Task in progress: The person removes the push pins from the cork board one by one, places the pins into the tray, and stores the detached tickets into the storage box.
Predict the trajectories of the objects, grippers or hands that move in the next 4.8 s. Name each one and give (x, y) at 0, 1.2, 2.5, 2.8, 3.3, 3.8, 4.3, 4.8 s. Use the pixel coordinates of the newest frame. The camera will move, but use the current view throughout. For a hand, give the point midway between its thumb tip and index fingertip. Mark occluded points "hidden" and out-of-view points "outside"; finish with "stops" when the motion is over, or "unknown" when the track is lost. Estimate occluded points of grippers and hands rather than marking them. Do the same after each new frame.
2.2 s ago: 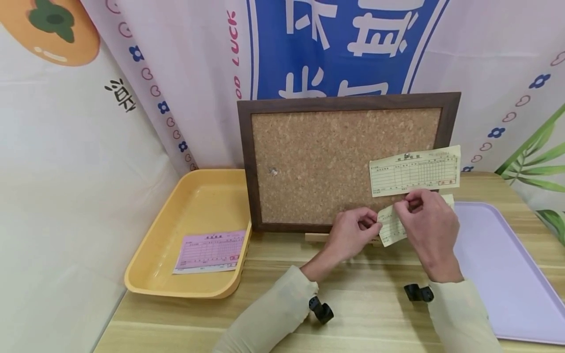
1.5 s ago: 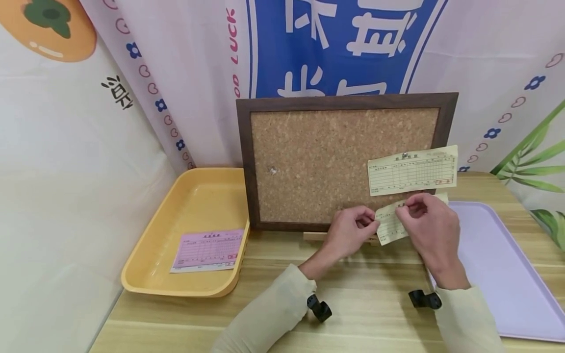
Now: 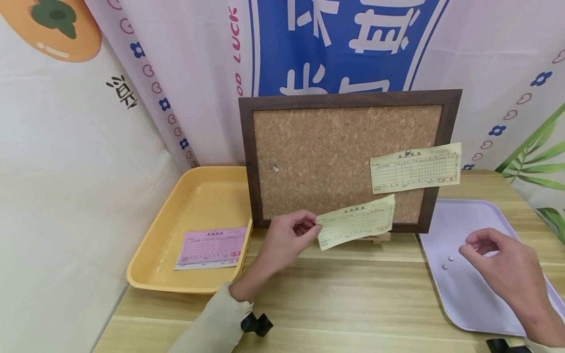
pale yellow paper ticket: (356, 223) (251, 202) (220, 232) stops
left hand: (312, 226) (210, 214) (190, 214) (206, 206) (261, 208) (308, 203) (342, 197) (358, 179)
right hand: (458, 244) (474, 253) (468, 247) (465, 242) (454, 225) (431, 204) (416, 186) (410, 163)

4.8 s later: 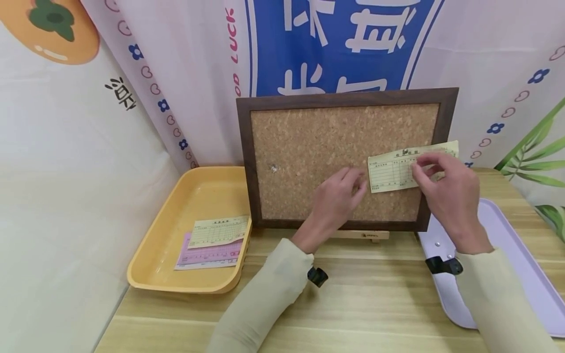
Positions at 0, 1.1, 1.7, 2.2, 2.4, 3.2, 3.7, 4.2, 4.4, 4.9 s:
pale yellow paper ticket: (412, 168) (412, 168) (412, 168) (412, 168) (412, 168) (403, 172) stops
left hand: (356, 178) (361, 164) (361, 167) stops
right hand: (408, 162) (398, 151) stops

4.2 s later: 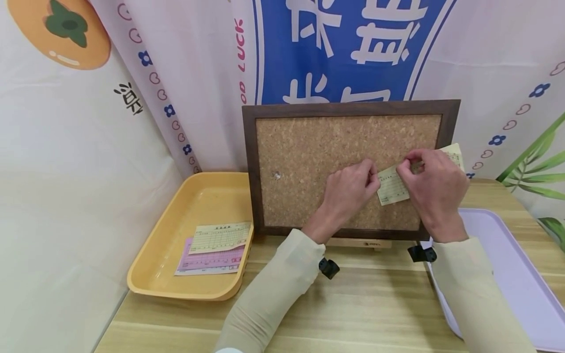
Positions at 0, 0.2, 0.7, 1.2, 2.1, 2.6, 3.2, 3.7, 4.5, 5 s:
pale yellow paper ticket: (404, 179) (405, 180) (406, 181) (407, 182) (415, 184) (408, 194) (391, 209) (357, 221) (307, 225) (268, 221)
small silver push pin: hidden hidden hidden hidden (412, 170) (412, 181) (426, 198) (451, 222) (476, 240) hidden
left hand: (364, 176) (364, 177) (365, 177) (366, 178) (369, 181) (356, 188) (337, 198) (306, 207) (258, 212) (222, 211)
right hand: (403, 157) (403, 158) (403, 159) (404, 160) (410, 167) (409, 181) (424, 200) (445, 221) (468, 242) (465, 250)

